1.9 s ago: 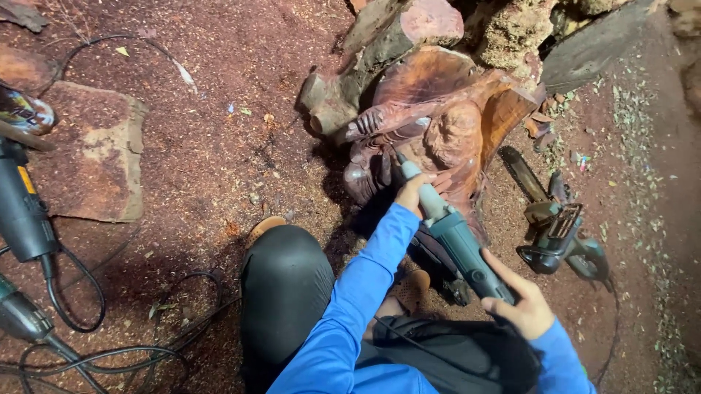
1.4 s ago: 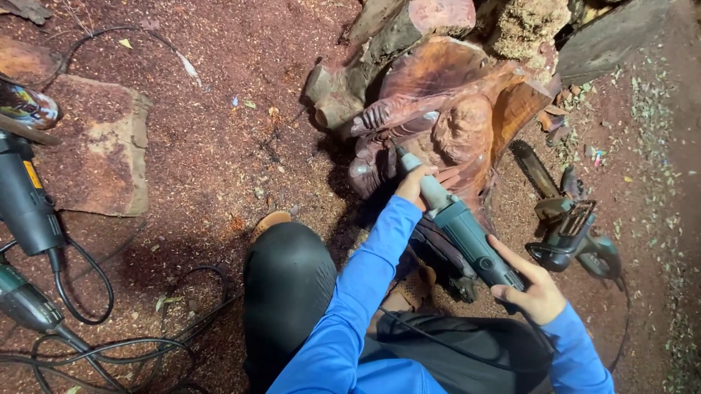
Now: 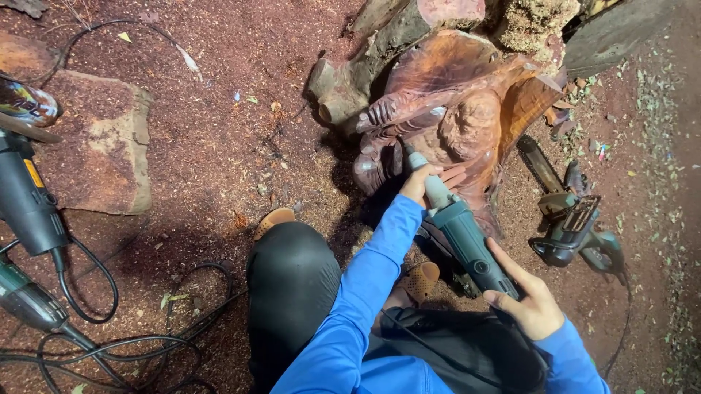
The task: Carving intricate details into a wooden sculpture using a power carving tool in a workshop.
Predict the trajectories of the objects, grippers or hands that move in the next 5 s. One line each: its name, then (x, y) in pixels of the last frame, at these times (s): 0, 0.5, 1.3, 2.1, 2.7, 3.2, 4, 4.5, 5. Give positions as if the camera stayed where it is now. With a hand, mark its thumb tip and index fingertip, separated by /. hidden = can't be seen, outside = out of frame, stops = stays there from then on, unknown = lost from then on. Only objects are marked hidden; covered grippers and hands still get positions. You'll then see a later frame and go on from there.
teal and gray straight die grinder: (456, 223) (456, 227) (451, 228) (458, 235) (413, 280) (420, 305) (417, 265) (406, 262) (454, 267)
left hand: (441, 169)/(459, 166) (450, 170)/(459, 168) (444, 171)/(459, 166) (461, 173)/(465, 163) (411, 205)/(396, 207) (397, 221)/(392, 218) (425, 198)/(419, 200) (418, 196)/(412, 194) (499, 218)/(477, 212)
right hand: (486, 296)/(490, 241) (478, 305)/(492, 252) (472, 303)/(485, 251) (466, 315)/(488, 266) (430, 345)/(438, 289) (453, 381)/(440, 308) (412, 343)/(430, 287) (406, 323)/(408, 272) (427, 321)/(429, 307)

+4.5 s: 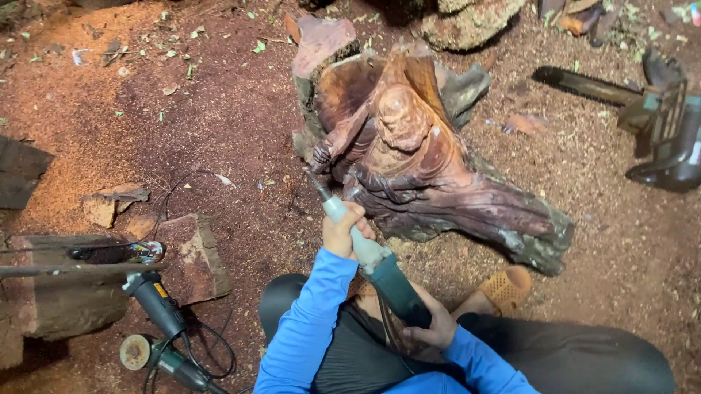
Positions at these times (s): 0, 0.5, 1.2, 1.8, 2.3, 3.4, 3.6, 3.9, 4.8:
teal and gray straight die grinder: (382, 270) (442, 258) (393, 238) (389, 229) (388, 232) (382, 232) (384, 235) (386, 236) (389, 240)
left hand: (363, 210)/(358, 210) (451, 196)/(442, 196) (401, 172)/(395, 171) (396, 167)/(394, 163) (399, 169)/(395, 170) (392, 173)/(390, 169) (395, 176)/(401, 169) (399, 176)/(408, 168) (399, 182)/(408, 168)
right hand: (403, 327)/(404, 277) (441, 320)/(445, 304) (386, 292)/(416, 244) (382, 280)/(408, 238) (382, 282)/(407, 242) (370, 283)/(399, 242) (372, 286)/(400, 245) (372, 287)/(401, 247) (378, 292)/(407, 253)

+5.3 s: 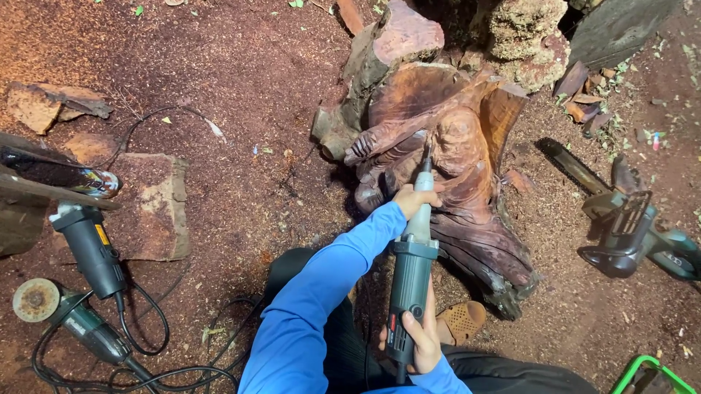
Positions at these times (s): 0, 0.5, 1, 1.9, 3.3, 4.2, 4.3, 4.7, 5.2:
teal and gray straight die grinder: (414, 257) (414, 260) (413, 257) (414, 251) (432, 247) (431, 242) (430, 244) (429, 241) (426, 239)
left hand: (438, 203)/(445, 189) (437, 205)/(444, 189) (436, 202)/(444, 189) (436, 196)/(440, 183) (420, 192)/(403, 192) (416, 186)/(399, 188) (417, 186)/(400, 188) (416, 188)/(399, 189) (414, 185)/(400, 183)
right hand: (405, 310)/(432, 275) (404, 313)/(433, 278) (403, 309)/(431, 275) (404, 302)/(432, 268) (442, 310)/(459, 249) (447, 304)/(456, 241) (446, 304)/(455, 241) (442, 305)/(453, 243) (437, 300)/(450, 240)

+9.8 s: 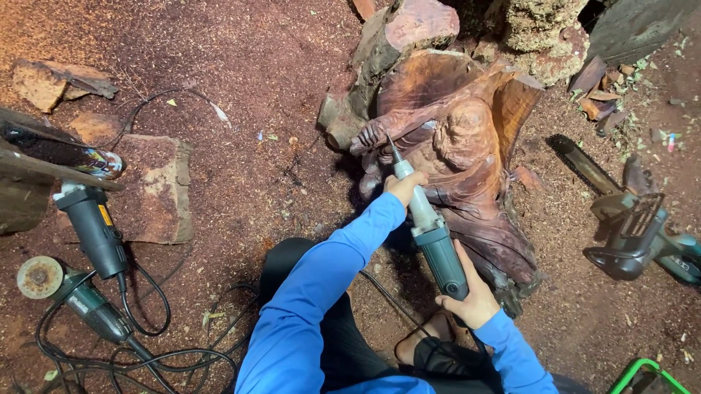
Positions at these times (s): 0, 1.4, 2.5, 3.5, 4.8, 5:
left hand: (426, 180)/(408, 180) (411, 190)/(422, 180) (421, 192)/(423, 183) (421, 188)/(416, 184) (419, 194)/(418, 183) (411, 195)/(421, 184)

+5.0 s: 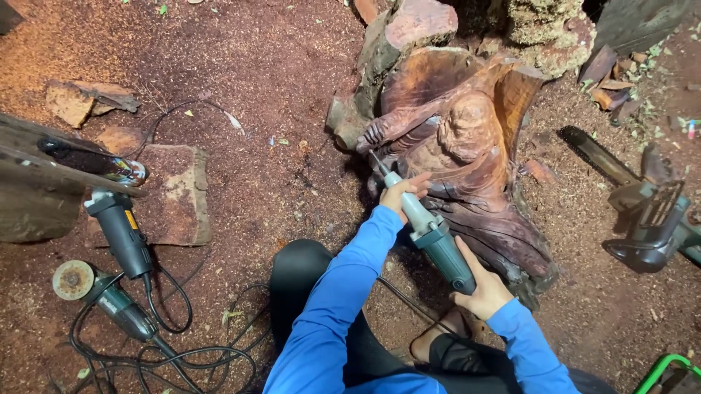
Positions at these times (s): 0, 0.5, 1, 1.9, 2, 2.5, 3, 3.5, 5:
teal and gray straight die grinder: (432, 238) (435, 237) (437, 237) (438, 239) (438, 237) (448, 231) (450, 229) (456, 229) (456, 229)
left hand: (417, 188)/(426, 177) (427, 183)/(417, 182) (431, 184)/(415, 182) (427, 186)/(424, 183) (430, 187)/(420, 184) (424, 181)/(434, 172) (428, 177)/(433, 171) (440, 176)/(432, 175) (439, 176)/(438, 172)
right hand: (451, 296)/(457, 237) (445, 296)/(458, 236) (444, 295)/(459, 236) (447, 298)/(461, 236) (444, 300)/(463, 240) (479, 301)/(481, 248) (480, 298)/(484, 246) stops

